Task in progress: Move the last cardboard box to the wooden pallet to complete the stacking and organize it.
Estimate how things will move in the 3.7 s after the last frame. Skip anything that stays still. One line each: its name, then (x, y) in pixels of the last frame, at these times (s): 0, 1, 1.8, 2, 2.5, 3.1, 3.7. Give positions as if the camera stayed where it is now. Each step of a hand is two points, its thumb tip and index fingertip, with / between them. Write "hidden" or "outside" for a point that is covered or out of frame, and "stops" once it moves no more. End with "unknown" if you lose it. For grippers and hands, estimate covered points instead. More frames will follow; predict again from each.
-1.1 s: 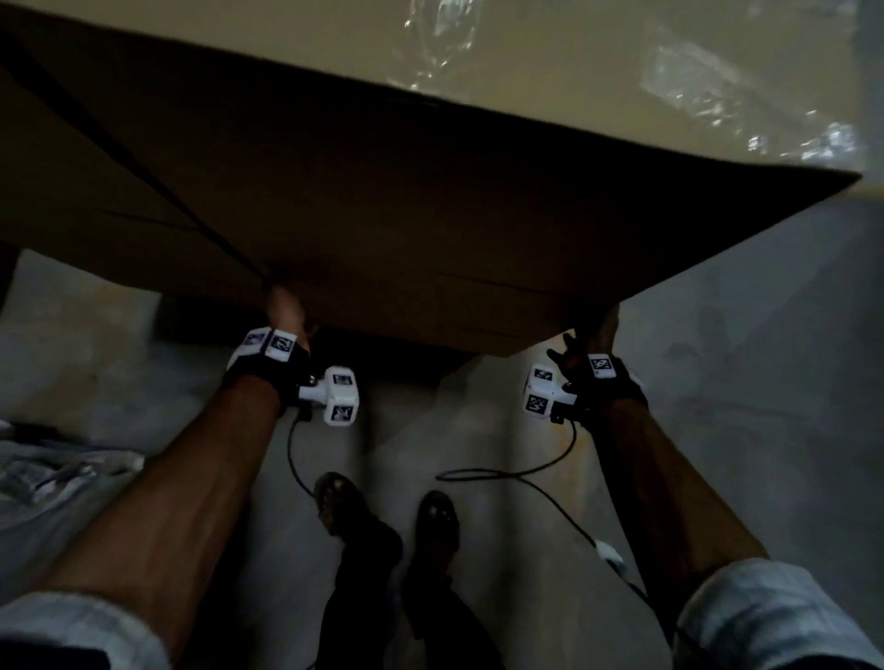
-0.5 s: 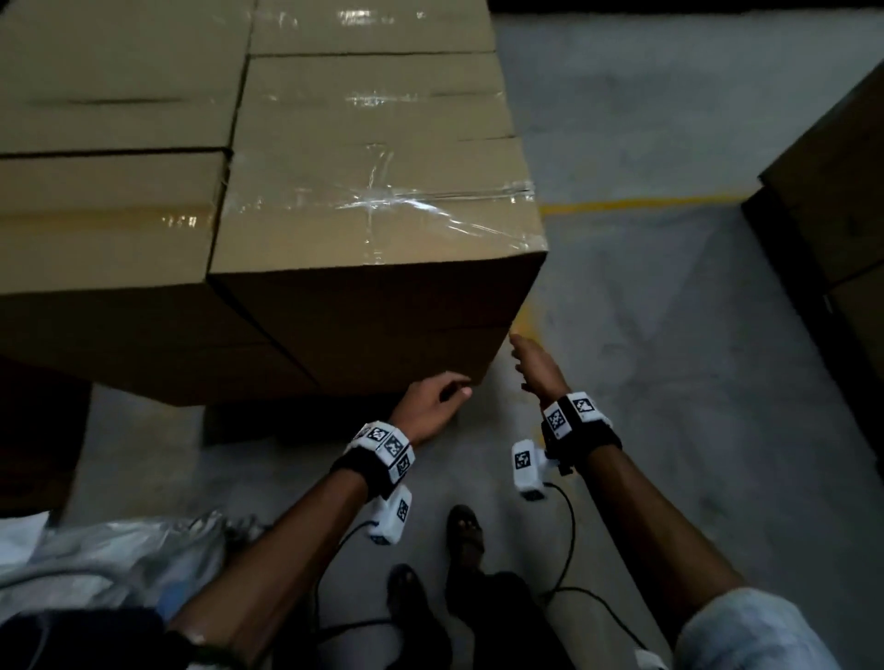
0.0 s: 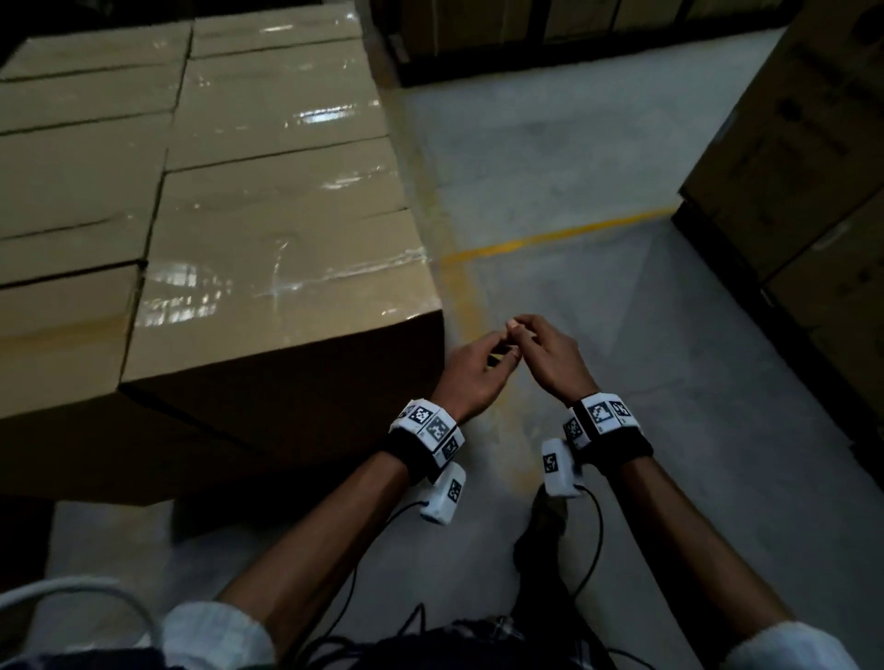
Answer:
left hand: (518, 350)/(518, 340) (550, 105)/(543, 112) outside outside outside outside outside/(138, 1)
right hand: (511, 322)/(512, 324) (563, 107)/(563, 110) outside outside outside outside outside/(139, 15)

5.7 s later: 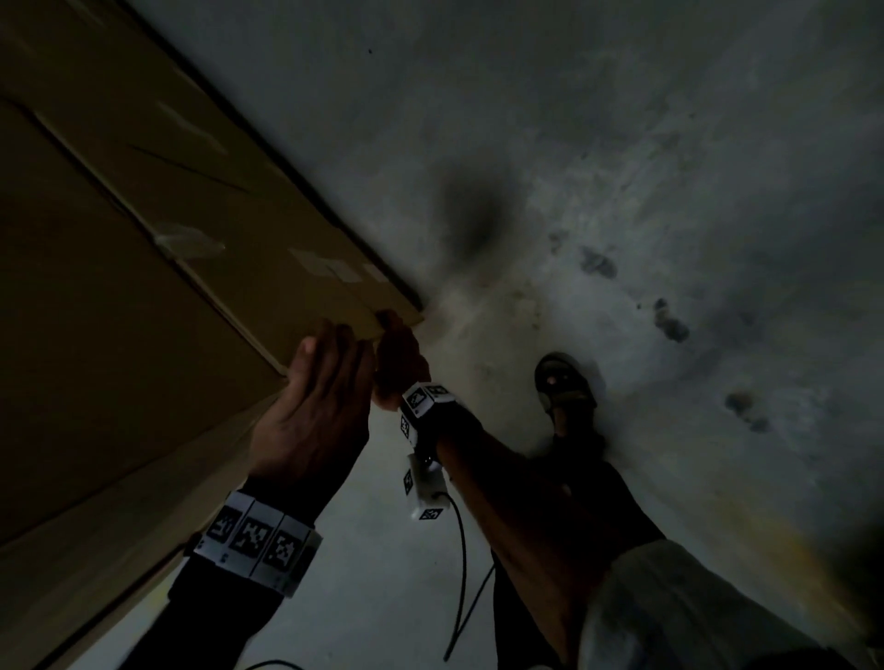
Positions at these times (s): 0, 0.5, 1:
right hand: (366, 367)/(382, 310) (350, 381)/(386, 321) (352, 394)/(385, 313)

